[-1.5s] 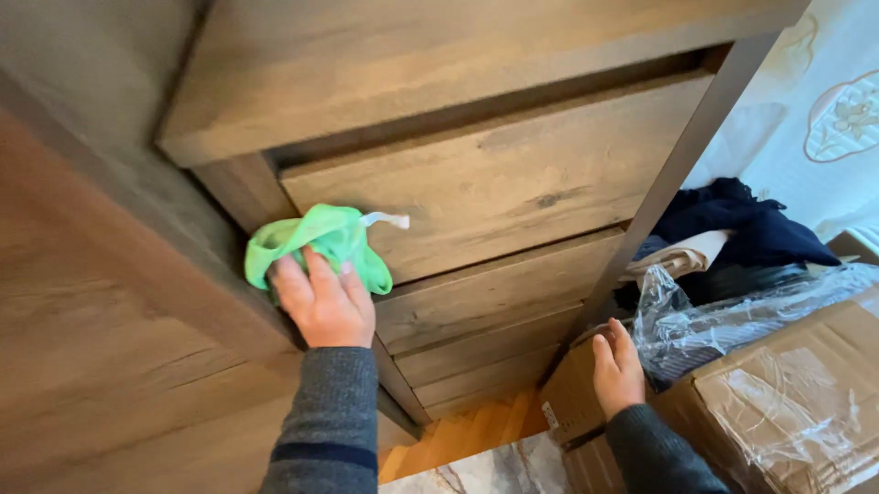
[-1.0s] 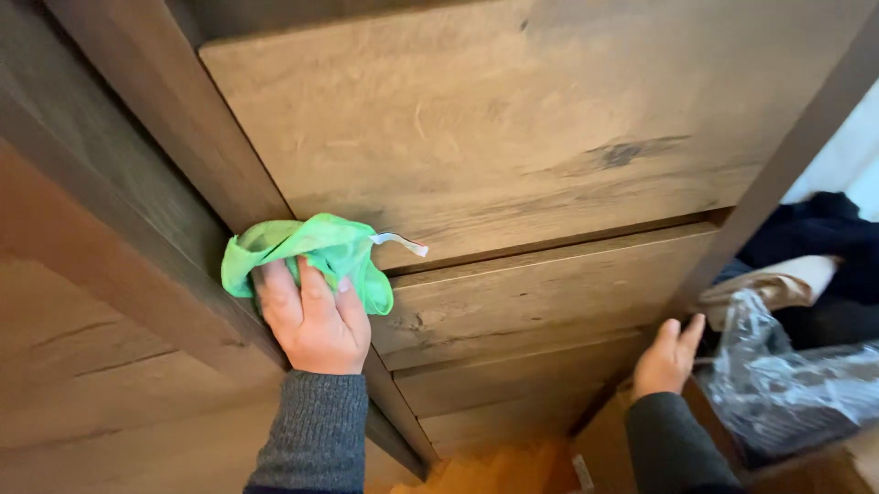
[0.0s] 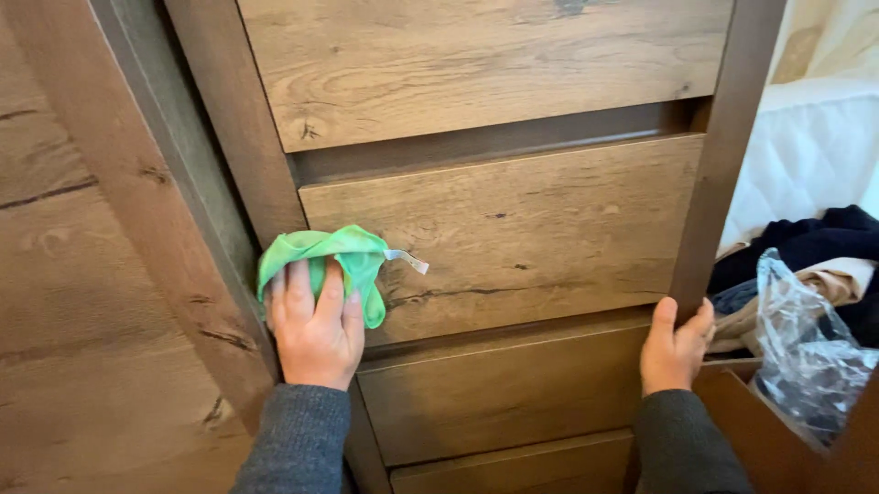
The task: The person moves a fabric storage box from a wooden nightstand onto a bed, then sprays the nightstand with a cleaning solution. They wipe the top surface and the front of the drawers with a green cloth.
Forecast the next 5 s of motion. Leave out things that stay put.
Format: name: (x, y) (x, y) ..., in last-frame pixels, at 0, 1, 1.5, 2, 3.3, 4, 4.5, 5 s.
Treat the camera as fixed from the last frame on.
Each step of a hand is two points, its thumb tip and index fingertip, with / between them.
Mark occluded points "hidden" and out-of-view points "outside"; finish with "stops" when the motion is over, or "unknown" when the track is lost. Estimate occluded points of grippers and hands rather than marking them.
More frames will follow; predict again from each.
green cleaning cloth: (327, 263) (667, 185) (572, 272) (360, 290) (360, 369) (531, 319) (581, 307) (471, 329)
left hand: (353, 290)/(336, 260) (687, 209)/(707, 190) (578, 296)/(601, 279) (366, 322)/(379, 290) (362, 391)/(365, 367) (557, 319)/(556, 315) (616, 310)/(612, 303) (482, 337)/(494, 320)
right hand: (671, 303)/(704, 298) (694, 295)/(695, 282) (674, 298)/(682, 286) (645, 297)/(675, 290) (630, 319)/(674, 313) (585, 345)/(668, 315) (601, 349)/(667, 313) (585, 348)/(666, 306)

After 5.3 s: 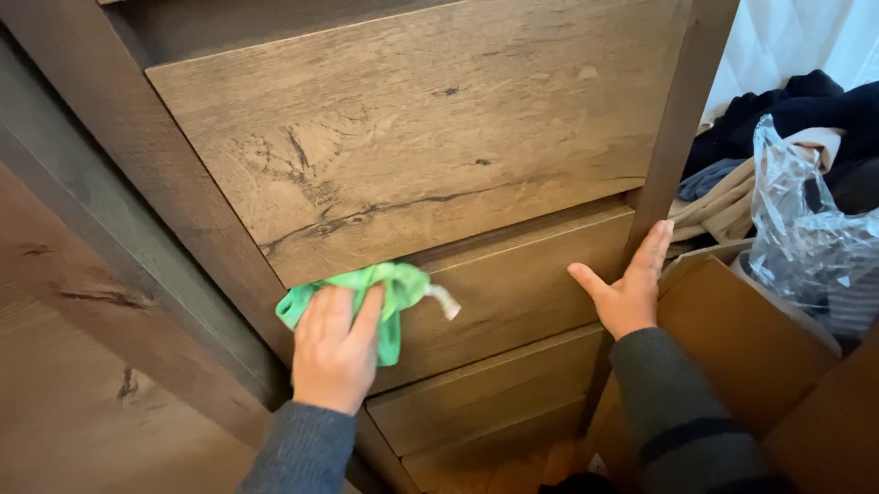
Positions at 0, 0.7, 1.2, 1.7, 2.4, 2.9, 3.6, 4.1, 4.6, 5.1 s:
green cleaning cloth: (357, 298) (564, 260) (580, 290) (471, 332) (370, 330) (549, 261) (464, 331) (291, 291) (208, 202) (291, 311)
left hand: (358, 303)/(377, 288) (576, 286)/(609, 259) (601, 330)/(616, 306) (478, 354)/(506, 334) (385, 344)/(396, 330) (558, 284)/(582, 260) (467, 358)/(493, 335) (329, 302)/(301, 290) (263, 226)/(210, 198) (323, 322)/(296, 294)
right hand: (577, 267)/(663, 224) (542, 430)/(563, 389) (559, 444)/(574, 407) (560, 416)/(569, 388) (550, 367)/(559, 326) (558, 374)/(557, 332) (564, 363)/(558, 323) (561, 362)/(561, 322) stops

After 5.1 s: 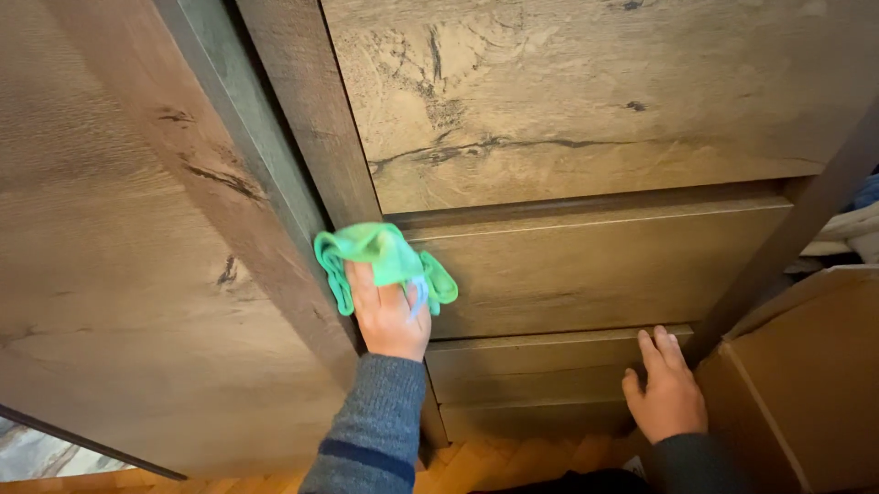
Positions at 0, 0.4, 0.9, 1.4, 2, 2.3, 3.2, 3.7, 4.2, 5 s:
green cleaning cloth: (379, 262) (408, 330) (478, 363) (618, 352) (593, 361) (517, 365) (367, 218) (393, 253) (390, 314) (494, 347)
left hand: (409, 280)/(386, 246) (432, 343)/(420, 319) (490, 378)/(494, 348) (634, 362)/(639, 340) (611, 383)/(633, 362) (520, 388)/(548, 372) (411, 244)/(381, 209) (430, 267)/(403, 262) (433, 320)/(413, 293) (502, 373)/(524, 359)
right hand: (631, 374)/(642, 334) (633, 371)/(643, 331) (622, 380)/(632, 339) (617, 441)/(649, 395) (630, 463)/(646, 418) (625, 465)/(639, 425) (579, 476)/(590, 429) (562, 479)/(577, 438) (576, 473)/(588, 435) outside/(613, 491)

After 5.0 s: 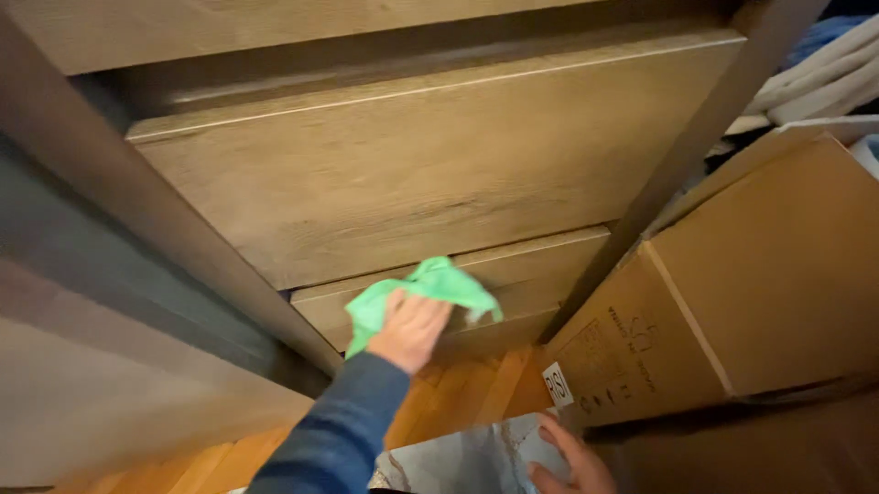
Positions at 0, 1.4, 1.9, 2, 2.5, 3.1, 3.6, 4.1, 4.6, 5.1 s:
green cleaning cloth: (416, 294) (382, 340) (426, 301) (472, 291) (556, 293) (390, 324) (290, 280) (332, 335) (366, 349) (403, 338)
left hand: (425, 320)/(448, 304) (388, 363)/(420, 345) (437, 322)/(457, 310) (480, 314)/(499, 301) (568, 306)/(595, 287) (405, 343)/(423, 332) (317, 283)/(291, 260) (354, 325)/(335, 325) (381, 349)/(376, 357) (430, 346)/(428, 333)
right hand: (534, 469)/(539, 416) (542, 478)/(539, 433) (535, 481)/(532, 436) (536, 481)/(533, 435) (545, 477)/(544, 433) (548, 478)/(544, 439) (540, 465)/(537, 431) (536, 467)/(534, 429) (527, 470)/(523, 432) (521, 479)/(515, 435)

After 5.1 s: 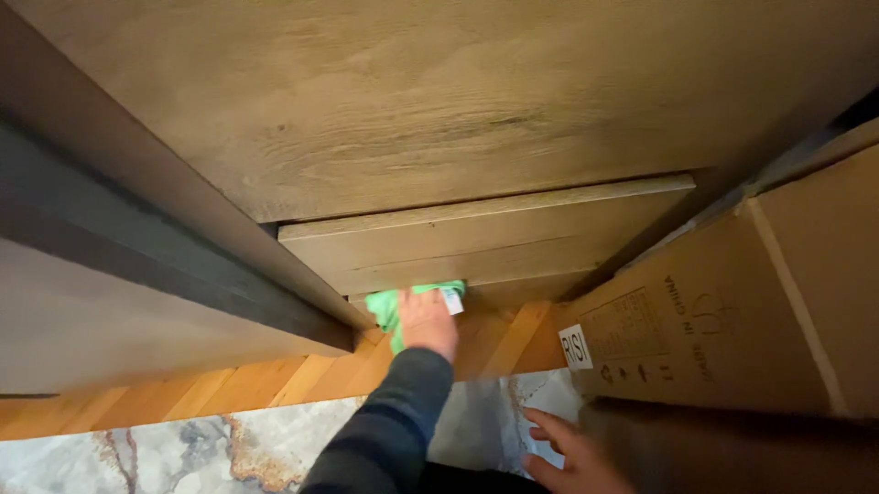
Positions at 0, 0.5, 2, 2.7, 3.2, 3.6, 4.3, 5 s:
green cleaning cloth: (412, 303) (567, 284) (369, 313) (335, 307) (367, 318) (441, 314) (544, 296) (354, 328)
left hand: (440, 314)/(439, 300) (589, 304)/(600, 285) (376, 337)/(374, 323) (358, 307)/(350, 298) (370, 319)/(346, 319) (449, 312)/(444, 307) (559, 317)/(553, 314) (359, 322)/(341, 323)
right hand: (527, 460)/(524, 414) (532, 467)/(518, 433) (533, 470)/(528, 429) outside/(532, 442) unknown

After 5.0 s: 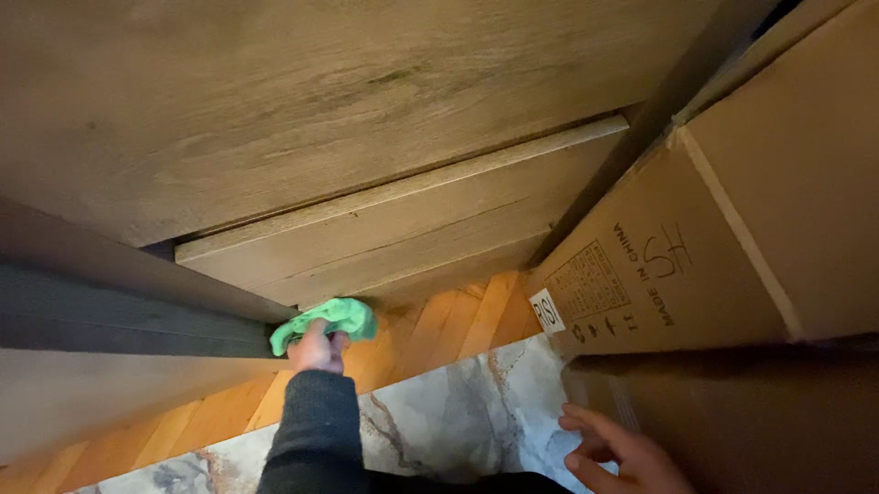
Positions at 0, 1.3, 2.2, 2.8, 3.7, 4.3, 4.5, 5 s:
green cleaning cloth: (324, 322) (480, 262) (366, 299) (479, 261) (397, 305) (275, 298) (296, 257) (439, 221)
left hand: (328, 316)/(311, 320) (478, 249)/(471, 257) (357, 279)/(358, 289) (473, 240)/(473, 260) (386, 288)/(390, 299) (343, 309)/(294, 283) (347, 292)/(297, 239) (468, 230)/(478, 206)
right hand: (572, 463)/(566, 411) (576, 448)/(572, 401) (555, 448)/(551, 401) (555, 447)/(548, 398) (559, 450)/(554, 406) stops

